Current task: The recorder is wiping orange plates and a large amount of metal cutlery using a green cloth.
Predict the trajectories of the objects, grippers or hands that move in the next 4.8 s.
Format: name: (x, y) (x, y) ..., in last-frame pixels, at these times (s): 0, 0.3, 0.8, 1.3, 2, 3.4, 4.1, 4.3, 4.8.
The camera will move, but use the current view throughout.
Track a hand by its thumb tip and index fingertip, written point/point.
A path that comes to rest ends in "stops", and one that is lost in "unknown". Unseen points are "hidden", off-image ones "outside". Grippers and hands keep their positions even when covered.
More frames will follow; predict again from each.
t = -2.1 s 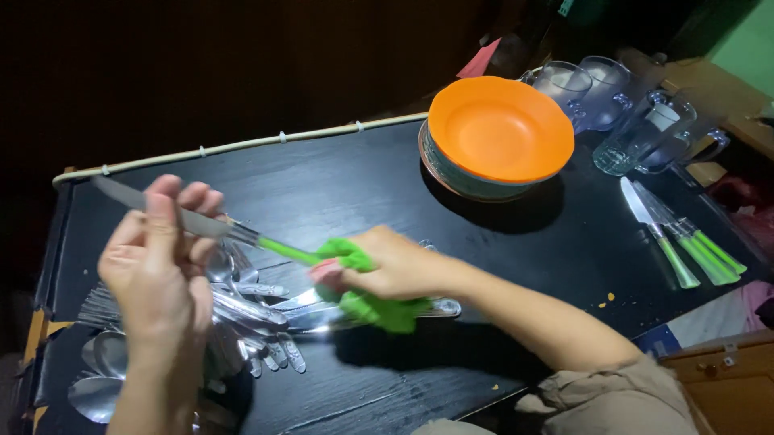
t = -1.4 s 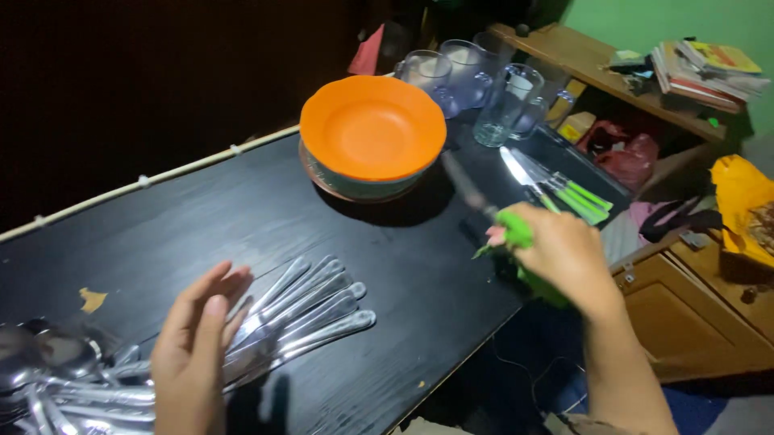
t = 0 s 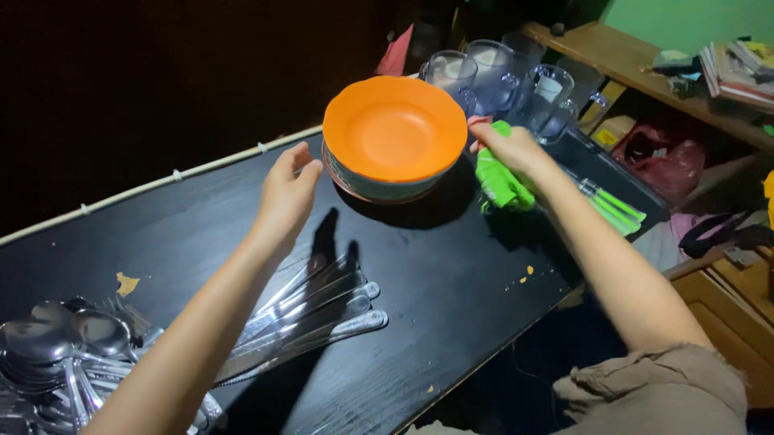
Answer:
green cloth: (502, 179) (491, 176) (428, 188) (336, 230) (335, 294) (221, 259) (226, 272) (260, 232) (266, 319)
stack of orange plates: (394, 130) (391, 135) (303, 130) (214, 206) (135, 210) stops
green-handled knife: (530, 181) (522, 186) (503, 200) stops
serrated steel knife: hidden hidden hidden hidden hidden (228, 196) (221, 209) (254, 162) (128, 290)
left hand: (319, 166)/(308, 147) (335, 156)/(343, 151) (256, 155)/(221, 142) (165, 233)/(156, 225) (158, 238)/(101, 224) (209, 284)/(236, 299) (194, 288)/(215, 273) (168, 282)/(177, 263) (57, 262)/(114, 250)
right hand: (477, 125)/(474, 140) (455, 141)/(452, 147) (389, 150)/(384, 152) (293, 201)/(307, 215) (312, 302)/(303, 278) (215, 216)/(193, 196) (214, 249)/(207, 237) (248, 205)/(236, 206) (218, 328)/(214, 326)

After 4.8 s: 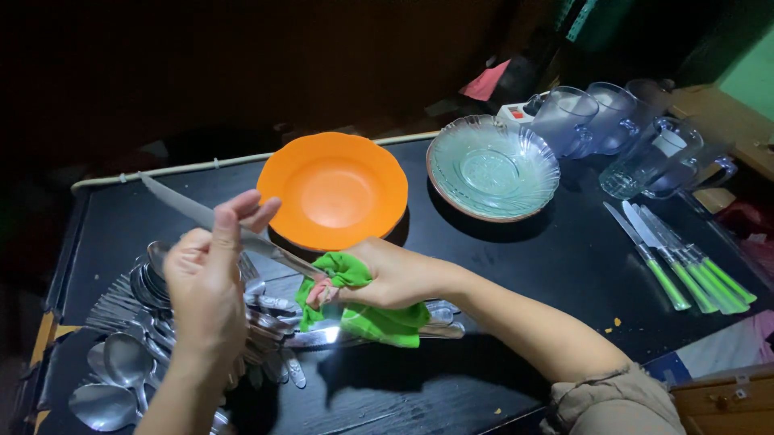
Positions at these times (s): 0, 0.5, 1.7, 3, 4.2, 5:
green cloth: (363, 304) (333, 297) (446, 146) (691, 282) (460, 314) (512, 268)
serrated steel knife: (264, 248) (244, 223) (342, 244) (614, 240) stops
serrated steel knife: hidden hidden hidden hidden (401, 317) (427, 248)
left hand: (224, 211)/(260, 210) (277, 236)/(303, 222) (336, 262)/(350, 278) (368, 334)/(369, 305) (394, 321)/(366, 321) (394, 325)/(372, 321)
right hand: (324, 301)/(316, 298) (320, 284)/(297, 269) (450, 117)/(435, 104) (627, 258)/(629, 244) (445, 332)/(430, 310) (481, 286)/(472, 274)

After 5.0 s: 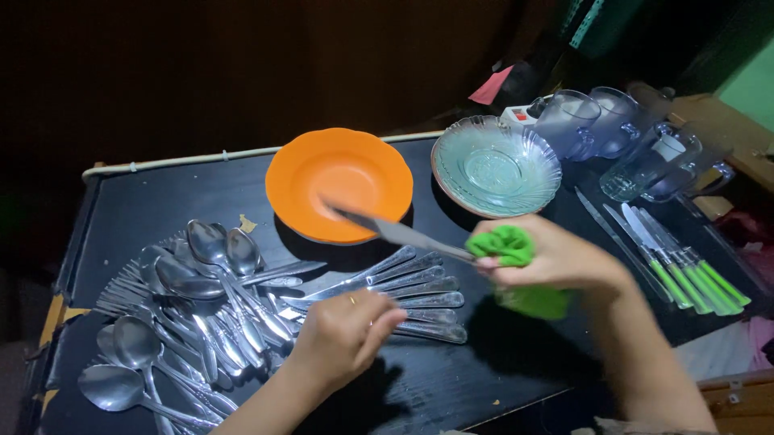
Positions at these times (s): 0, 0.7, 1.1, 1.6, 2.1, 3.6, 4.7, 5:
green cloth: (520, 268) (351, 250) (361, 253) (357, 284) (374, 316) (615, 321) (495, 314) (506, 313)
serrated steel knife: (435, 245) (362, 235) (368, 242) (354, 239) (331, 256) (586, 262) (643, 241) (643, 241)
serrated steel knife: hidden hidden hidden hidden hidden (384, 315) (406, 317) (406, 319)
left hand: (401, 319)/(380, 314) (358, 291)/(369, 293) (358, 282)/(366, 291) (330, 255)/(353, 282) (324, 241)/(328, 210) (402, 301)/(396, 253) (387, 326)/(380, 302) (389, 332)/(385, 304)
right hand: (489, 284)/(480, 272) (355, 245)/(336, 224) (368, 244)/(348, 226) (357, 278)/(346, 262) (351, 296)/(331, 282) (555, 288)/(575, 283) (454, 324)/(442, 299) (427, 335)/(445, 323)

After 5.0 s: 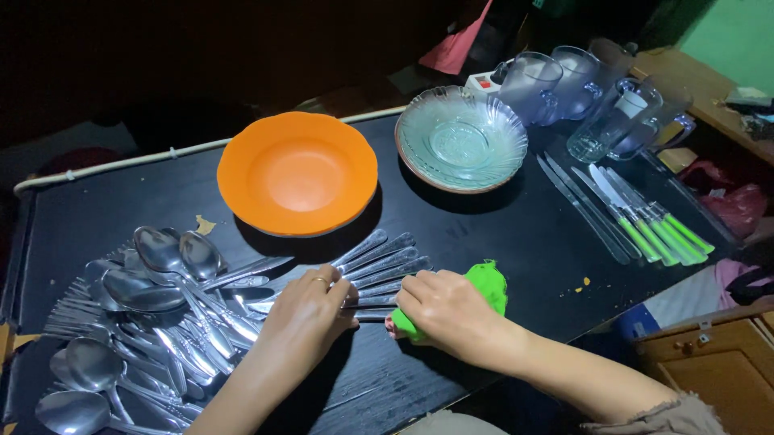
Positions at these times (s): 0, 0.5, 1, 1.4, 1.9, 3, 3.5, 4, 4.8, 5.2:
green cloth: (472, 294) (525, 301) (386, 269) (320, 233) (348, 230) (328, 270) (341, 314) (347, 307) (365, 238) (383, 210)
serrated steel knife: (366, 314) (442, 292) (275, 226) (310, 208) (342, 207) (337, 227) (290, 276) (226, 263) (242, 225) (347, 244)
left hand: (356, 326)/(349, 298) (284, 265)/(282, 260) (307, 249)/(338, 249) (300, 258)/(306, 237) (319, 268)/(320, 265) (323, 270)/(327, 263) (254, 227)/(273, 202) (142, 210)/(167, 180) (261, 250)/(268, 234) (343, 266)/(342, 256)
right hand: (394, 325)/(412, 310) (497, 312)/(481, 290) (353, 272)/(344, 250) (353, 202)/(314, 181) (361, 199)/(351, 196) (330, 237)/(322, 224) (300, 296)/(309, 293) (306, 280)/(278, 274) (339, 224)/(336, 207) (368, 173)/(354, 175)

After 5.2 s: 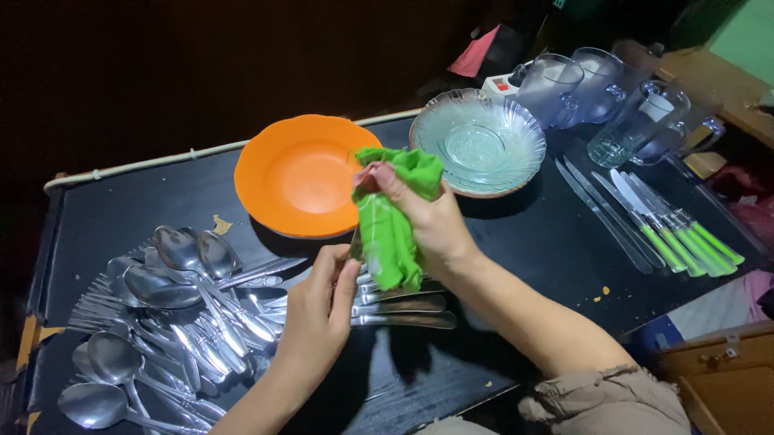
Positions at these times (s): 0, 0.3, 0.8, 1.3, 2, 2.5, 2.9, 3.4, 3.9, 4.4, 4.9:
green cloth: (393, 211) (484, 135) (475, 301) (680, 259) (487, 278) (462, 267) (404, 272) (389, 219) (372, 225) (405, 186) (360, 252)
serrated steel knife: (357, 242) (343, 243) (473, 230) (609, 221) (600, 219) stops
serrated steel knife: hidden hidden hidden (363, 319) (363, 319) (367, 320) (345, 203) (336, 209) (359, 225) (363, 229) (363, 207)
left hand: (353, 266)/(352, 256) (341, 264)/(348, 252) (386, 295)/(396, 261) (350, 325)/(342, 305) (346, 325)/(338, 304) (355, 310)/(350, 290) (349, 267)/(351, 247) (328, 262)/(327, 233) (342, 277)/(342, 289) (344, 273)/(342, 288) (340, 299)/(348, 257)
right hand: (379, 175)/(366, 177) (490, 95)/(500, 63) (435, 266)/(441, 263) (610, 230)/(624, 216) (454, 288)/(450, 264) (407, 301)/(403, 295) (360, 249)/(361, 243) (375, 179)/(364, 184) (362, 214)/(357, 179) (397, 168)/(395, 135) (357, 223)/(351, 207)

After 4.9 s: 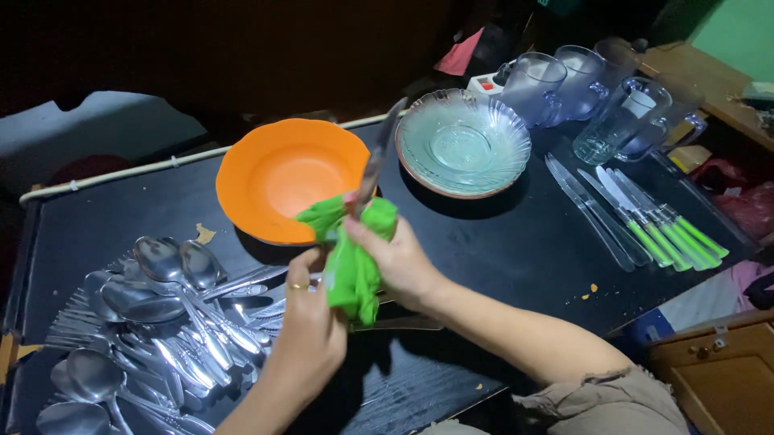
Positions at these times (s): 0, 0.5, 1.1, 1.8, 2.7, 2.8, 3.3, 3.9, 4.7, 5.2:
green cloth: (354, 254) (359, 328) (379, 327) (341, 235) (437, 158) (431, 257) (430, 301) (447, 320) (659, 239) (456, 292)
serrated steel knife: (357, 208) (300, 266) (305, 260) (326, 246) (320, 267) (318, 260) (374, 280) (432, 278) (591, 212) (582, 220)
left hand: (335, 302)/(342, 260) (274, 234)/(294, 229) (277, 242)/(310, 224) (308, 267)/(326, 280) (325, 266)/(351, 255) (318, 261)/(338, 237) (376, 282)/(394, 276) (377, 300)/(386, 274) (357, 335)/(358, 299) (352, 331)/(357, 296)
right hand: (350, 225)/(344, 208) (318, 295)/(307, 302) (317, 283)/(327, 316) (363, 216)/(334, 196) (437, 157)/(428, 128) (405, 235)/(382, 224) (385, 288)/(386, 270) (430, 301)/(422, 289) (600, 221)/(587, 195) (461, 295)/(422, 264)

